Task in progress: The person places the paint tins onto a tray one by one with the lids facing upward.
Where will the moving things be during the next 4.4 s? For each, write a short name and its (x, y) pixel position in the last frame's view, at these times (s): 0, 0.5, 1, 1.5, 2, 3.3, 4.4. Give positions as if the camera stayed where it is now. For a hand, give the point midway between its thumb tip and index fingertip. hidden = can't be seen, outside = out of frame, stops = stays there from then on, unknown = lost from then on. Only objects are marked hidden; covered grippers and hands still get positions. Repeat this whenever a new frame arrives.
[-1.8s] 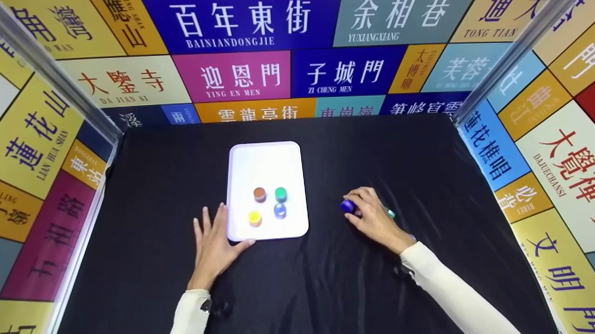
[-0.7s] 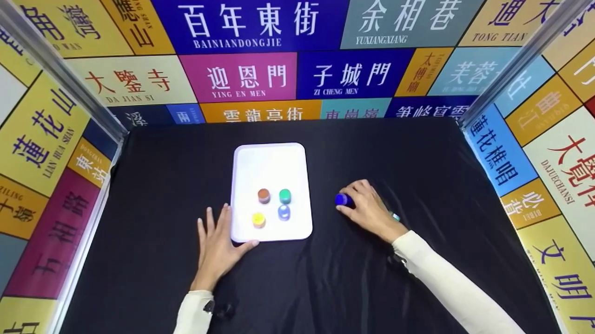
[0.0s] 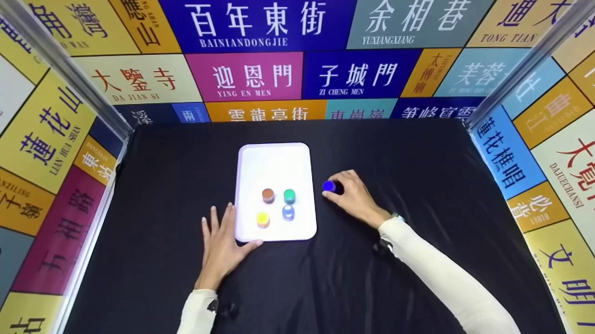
dark blue paint tin: (329, 187) (312, 178) (296, 181) (287, 179) (280, 180) (271, 181) (271, 181)
right hand: (332, 184) (314, 176) (298, 179) (290, 176) (283, 177) (279, 176) (335, 172)

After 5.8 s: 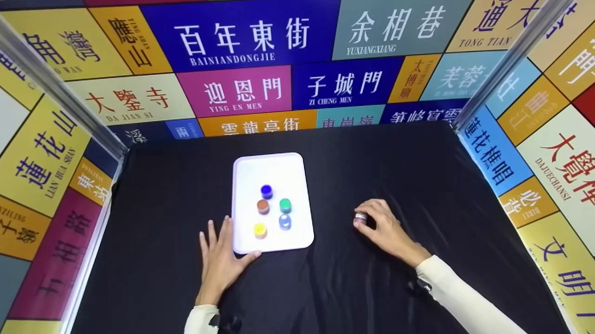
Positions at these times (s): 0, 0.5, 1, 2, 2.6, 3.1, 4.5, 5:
dark red paint tin: (360, 220) (360, 219) (361, 214) (354, 208) (333, 199) (316, 195) (288, 189) (286, 189)
right hand: (360, 213) (364, 215) (365, 211) (356, 204) (335, 197) (318, 192) (290, 186) (294, 185)

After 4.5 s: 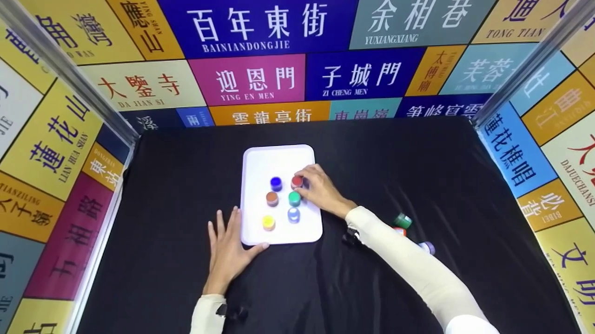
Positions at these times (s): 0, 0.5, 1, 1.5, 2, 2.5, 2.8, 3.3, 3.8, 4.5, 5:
dark green paint tin: (403, 221) (403, 221) (403, 221) (403, 221) (403, 221) (403, 221) (403, 221) (404, 220) (403, 220) (401, 217) (379, 208)
right hand: (300, 179) (304, 178) (327, 175) (353, 178) (374, 193) (390, 205) (398, 209) (404, 211) (404, 214) (402, 214) (384, 206)

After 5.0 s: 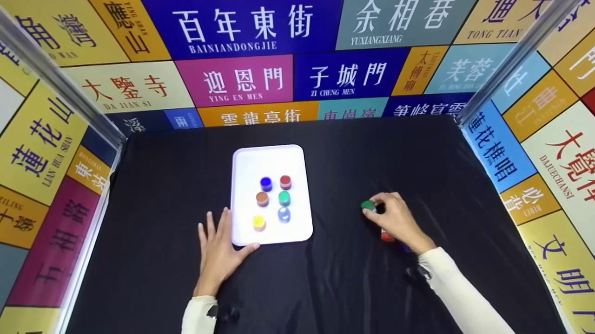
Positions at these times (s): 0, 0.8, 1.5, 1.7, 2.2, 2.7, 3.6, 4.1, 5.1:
dark green paint tin: (368, 206) (329, 191) (305, 172) (299, 172) (286, 168) (274, 169) stops
right hand: (372, 203) (334, 188) (309, 170) (304, 168) (290, 165) (279, 166) (288, 171) (314, 170) (364, 196)

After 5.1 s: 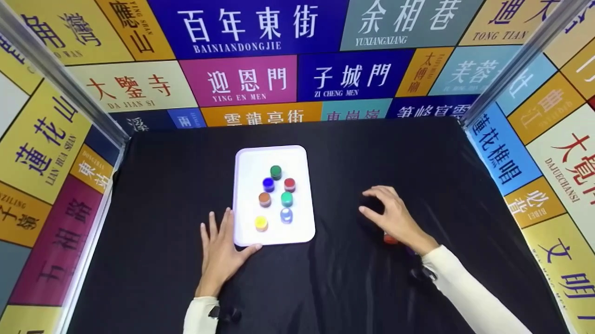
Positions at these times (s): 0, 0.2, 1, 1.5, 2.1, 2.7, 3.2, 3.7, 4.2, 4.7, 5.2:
orange paint tin: (390, 238) (390, 238) (393, 235) (393, 236) (391, 228) (384, 221) (353, 205) (331, 193) (314, 181) (301, 173) (294, 171)
right hand: (367, 198) (375, 204) (394, 229) (394, 231) (393, 224) (385, 217) (354, 202) (335, 190) (318, 180) (305, 171) (299, 168)

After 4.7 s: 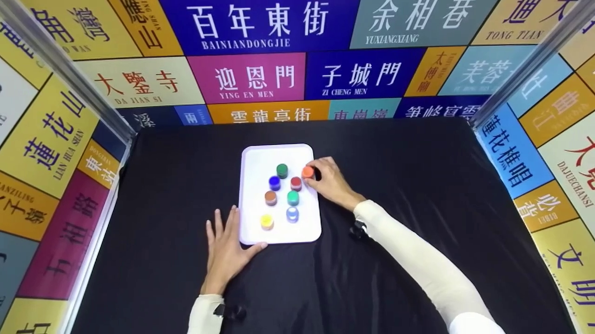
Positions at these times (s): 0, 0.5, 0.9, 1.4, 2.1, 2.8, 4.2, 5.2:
purple paint tin: (427, 246) (427, 246) hidden hidden hidden hidden (424, 247) (385, 231)
right hand: (312, 170) (306, 167) (315, 169) (341, 181) (375, 201) (404, 226) (423, 244) (385, 229)

